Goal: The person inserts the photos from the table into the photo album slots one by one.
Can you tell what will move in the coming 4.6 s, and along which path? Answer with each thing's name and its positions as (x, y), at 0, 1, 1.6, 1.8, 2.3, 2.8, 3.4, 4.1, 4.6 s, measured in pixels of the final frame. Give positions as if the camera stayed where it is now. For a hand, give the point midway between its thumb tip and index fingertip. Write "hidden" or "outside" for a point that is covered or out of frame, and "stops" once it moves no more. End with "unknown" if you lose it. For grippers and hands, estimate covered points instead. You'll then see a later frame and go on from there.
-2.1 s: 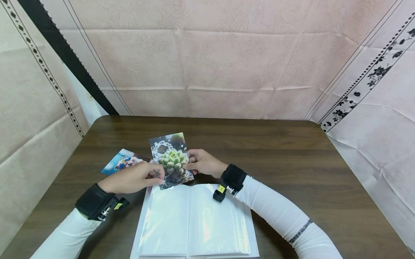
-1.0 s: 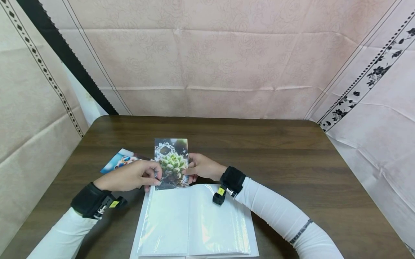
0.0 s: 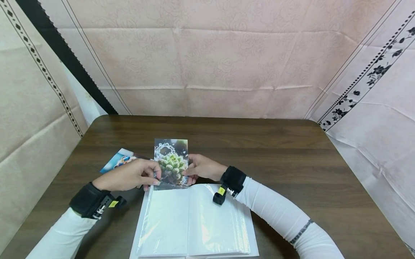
green succulent photo: (171, 164) (172, 164) (172, 165) (172, 167) (173, 169) (173, 171) (173, 174) (172, 177) (172, 179)
right hand: (181, 167) (178, 142) (176, 144) (176, 146) (177, 148) (177, 150) (177, 153) (176, 156) (176, 158)

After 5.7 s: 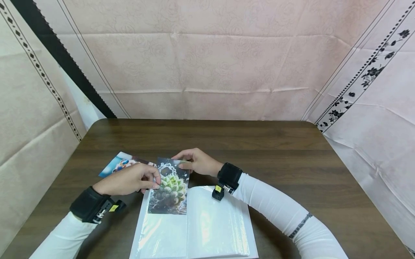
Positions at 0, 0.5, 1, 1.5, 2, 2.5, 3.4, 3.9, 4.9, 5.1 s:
green succulent photo: (171, 186) (171, 187) (171, 187) (170, 188) (170, 190) (169, 193) (169, 195) (168, 198) (167, 205) (167, 206)
left hand: (157, 186) (157, 186) (157, 185) (157, 185) (159, 182) (162, 173) (162, 176) (161, 177) (160, 180) (160, 181)
right hand: (174, 164) (174, 165) (173, 165) (172, 166) (172, 168) (172, 170) (176, 172) (177, 175) (178, 180) (178, 180)

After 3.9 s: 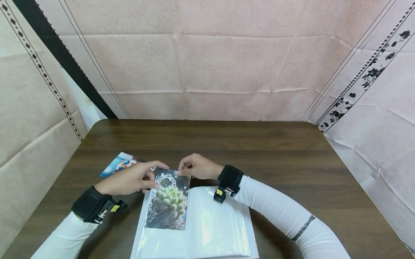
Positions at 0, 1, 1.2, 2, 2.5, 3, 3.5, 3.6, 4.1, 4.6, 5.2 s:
green succulent photo: (169, 198) (168, 205) (168, 206) (167, 212) (166, 215) (166, 218) (166, 220) stops
left hand: (162, 178) (161, 181) (161, 181) (161, 184) (161, 186) (161, 187) (160, 187) (159, 188) (158, 187) (151, 179) (128, 167)
right hand: (178, 175) (179, 180) (179, 181) (177, 183) (177, 185) (177, 182) (178, 183) (178, 183) (183, 187) (191, 188) (200, 191)

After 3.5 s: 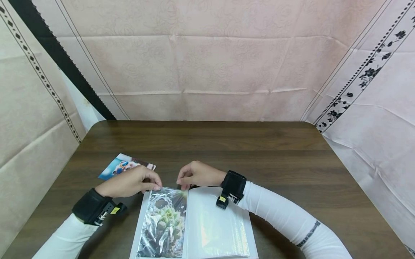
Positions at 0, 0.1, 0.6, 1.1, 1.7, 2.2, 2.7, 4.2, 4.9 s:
photo of hamster in sunglasses: (126, 170) (126, 170) (126, 170) (126, 170) (128, 173) (130, 172) (128, 171) (145, 157) (158, 156)
left hand: (159, 188) (158, 189) (157, 188) (150, 180) (126, 169) (119, 168) (110, 167) (121, 151) (134, 148)
right hand: (177, 184) (177, 184) (182, 188) (190, 189) (199, 192) (208, 193) (210, 192) stops

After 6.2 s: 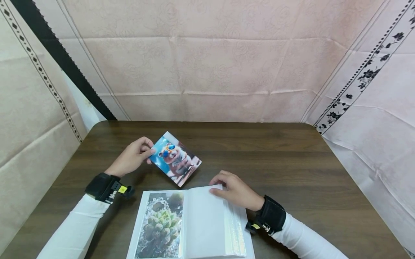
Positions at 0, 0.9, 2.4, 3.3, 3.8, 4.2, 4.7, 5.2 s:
photo of hamster in sunglasses: (174, 158) (183, 158) (190, 156) (192, 161) (192, 163) (194, 164) stops
left hand: (152, 149) (161, 147) (167, 148) (172, 152) (175, 153) (175, 152) (179, 151) (180, 151)
right hand: (208, 189) (209, 187) (211, 186) (213, 186) (215, 182) (213, 175) stops

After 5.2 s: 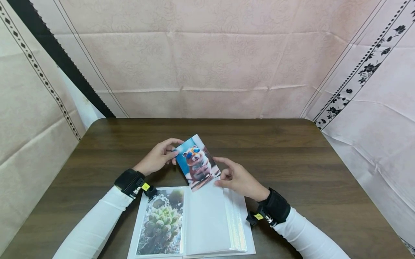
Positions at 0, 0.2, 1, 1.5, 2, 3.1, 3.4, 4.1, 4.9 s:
photo of hamster in sunglasses: (196, 162) (196, 161) (196, 164) (196, 163) (196, 164) (197, 169) (198, 171) (200, 175) (200, 177)
left hand: (179, 148) (179, 147) (180, 148) (180, 147) (180, 147) (184, 152) (185, 153) (187, 156) (188, 158)

